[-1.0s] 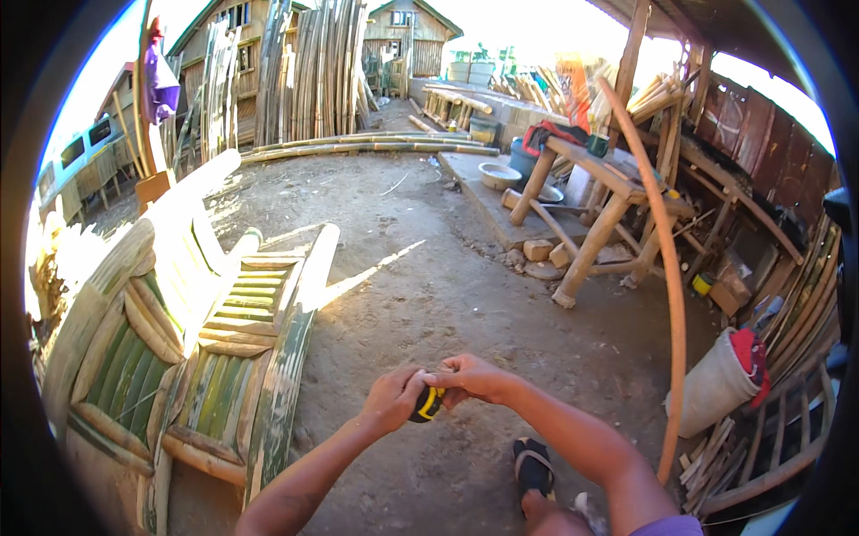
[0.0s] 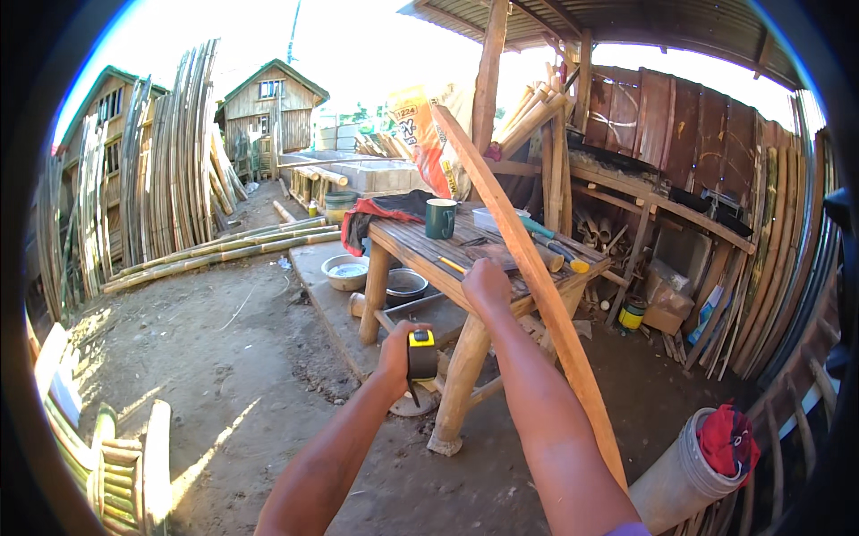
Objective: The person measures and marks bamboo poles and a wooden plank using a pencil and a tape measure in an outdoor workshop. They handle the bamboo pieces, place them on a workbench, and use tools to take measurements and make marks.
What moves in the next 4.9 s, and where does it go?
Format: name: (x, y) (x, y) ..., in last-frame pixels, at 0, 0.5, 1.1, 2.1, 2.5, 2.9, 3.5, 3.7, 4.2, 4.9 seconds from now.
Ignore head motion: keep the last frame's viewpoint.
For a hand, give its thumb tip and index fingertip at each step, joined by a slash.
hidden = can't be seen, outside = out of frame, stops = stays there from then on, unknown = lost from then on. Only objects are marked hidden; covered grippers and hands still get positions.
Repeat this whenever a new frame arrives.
black and yellow tape measure: (421, 355) outside hidden hidden hidden hidden hidden hidden hidden hidden
yellow pencil: (455, 267) (347, 491) hidden outside outside outside outside outside hidden hidden
left hand: (414, 330)/(431, 337) (337, 522)/(344, 529) unknown
right hand: (465, 269)/(478, 272) (341, 508)/(343, 511) unknown

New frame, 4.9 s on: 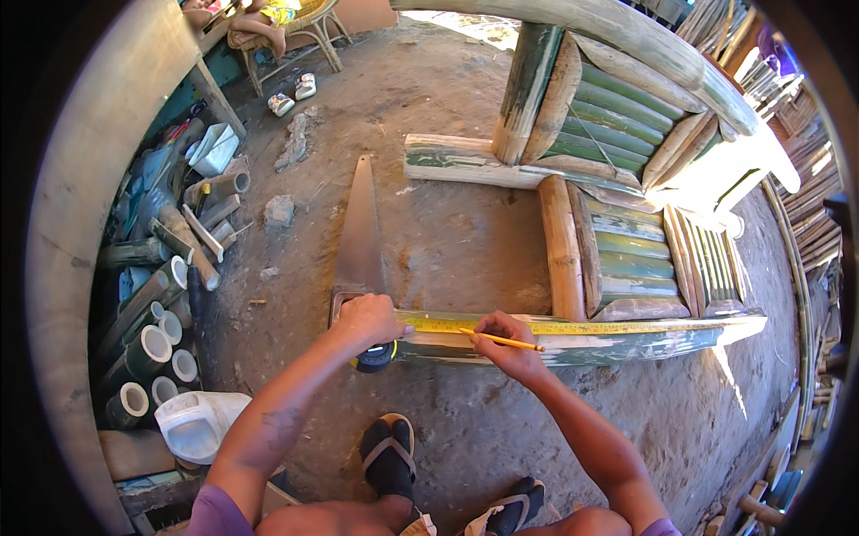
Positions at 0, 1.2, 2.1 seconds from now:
yellow pencil: (503, 340) (493, 341) (533, 359)
right hand: (475, 337)/(476, 333) (465, 339)/(464, 335) (513, 350)/(500, 362)

